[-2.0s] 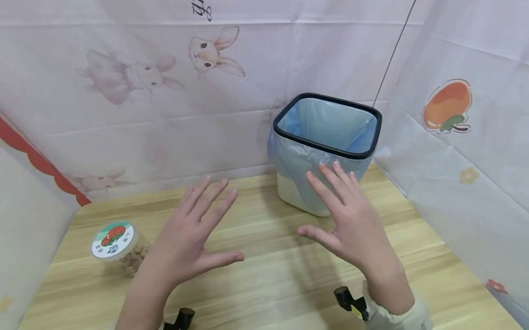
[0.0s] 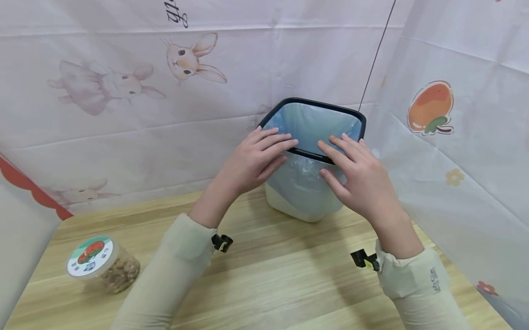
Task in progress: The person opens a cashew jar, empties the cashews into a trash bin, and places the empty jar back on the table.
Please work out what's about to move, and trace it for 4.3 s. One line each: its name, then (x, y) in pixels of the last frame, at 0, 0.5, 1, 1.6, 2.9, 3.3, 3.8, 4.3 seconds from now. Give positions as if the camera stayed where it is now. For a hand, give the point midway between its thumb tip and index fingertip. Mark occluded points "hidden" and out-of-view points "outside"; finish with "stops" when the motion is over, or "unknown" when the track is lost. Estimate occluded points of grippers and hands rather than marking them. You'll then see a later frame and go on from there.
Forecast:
trash bin with blue liner and black rim: (308, 159) (308, 160) (307, 160) (298, 164) (261, 178) (255, 181) (247, 183) (240, 183)
left hand: (288, 152) (284, 148) (282, 147) (272, 154) (236, 174) (226, 179) (218, 184) (212, 185)
right hand: (316, 159) (316, 161) (316, 160) (310, 165) (281, 178) (278, 181) (271, 182) (265, 179)

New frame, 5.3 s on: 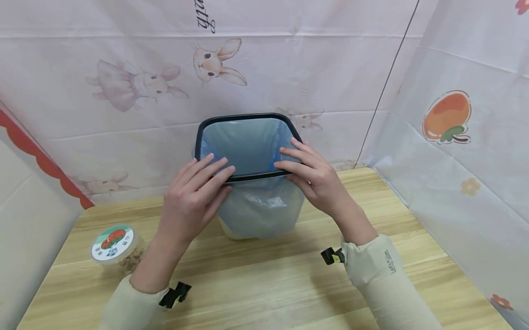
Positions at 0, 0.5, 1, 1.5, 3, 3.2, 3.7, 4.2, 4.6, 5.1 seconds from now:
clear plastic cashew jar: (127, 256) (127, 256) (127, 256) (127, 256) (127, 256) (127, 256) (128, 252) (139, 249) (155, 248) (196, 250)
round jar lid with printed label: (113, 243) (113, 243) (113, 243) (113, 243) (113, 243) (113, 243) (114, 240) (121, 240) (132, 243) (173, 244)
left hand: (228, 178) (227, 181) (181, 196) (139, 206) (136, 229) (135, 231) (136, 235) (143, 237) (157, 243) (196, 248)
right hand: (278, 172) (277, 174) (248, 220) (197, 249) (138, 247) (135, 249) (130, 252) (136, 251) (151, 249) (191, 252)

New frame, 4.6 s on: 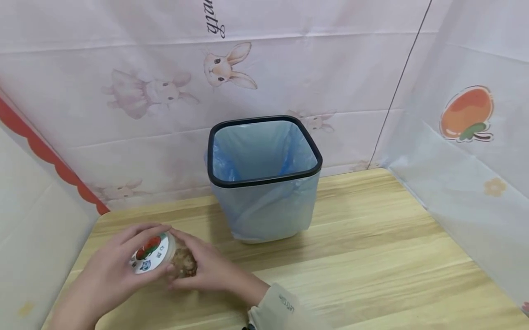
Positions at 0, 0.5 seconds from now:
clear plastic cashew jar: (175, 259) (219, 264)
round jar lid with printed label: (151, 253) (196, 262)
left hand: (171, 249) (211, 255)
right hand: (166, 254) (205, 258)

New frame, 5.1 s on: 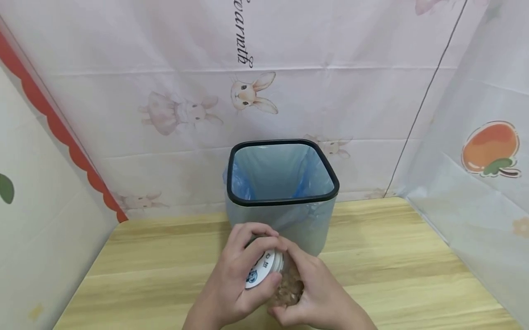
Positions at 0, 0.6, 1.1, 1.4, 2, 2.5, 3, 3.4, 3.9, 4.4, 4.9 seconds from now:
round jar lid with printed label: (261, 266) (261, 258) (258, 266) (255, 276) (254, 266) (255, 275) (255, 270) (255, 266) (254, 271) (253, 265) (254, 270)
left hand: (280, 258) (276, 245) (275, 268) (271, 282) (273, 266) (275, 278) (275, 269) (273, 267) (272, 272) (272, 263) (271, 272)
right hand: (263, 269) (265, 263) (265, 270) (265, 280) (267, 273) (265, 281) (267, 273) stops

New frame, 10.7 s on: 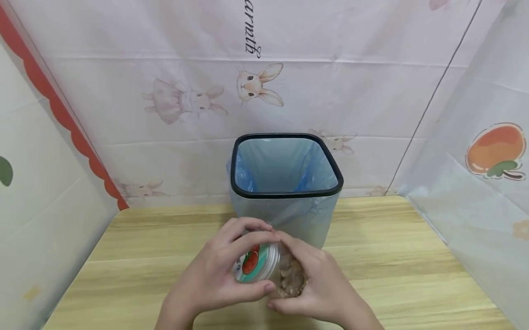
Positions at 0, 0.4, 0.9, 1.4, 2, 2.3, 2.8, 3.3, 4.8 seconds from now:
left hand: (275, 262) (276, 265) (277, 270) (277, 261) (275, 274) (274, 269) (274, 270) (273, 278) (270, 276)

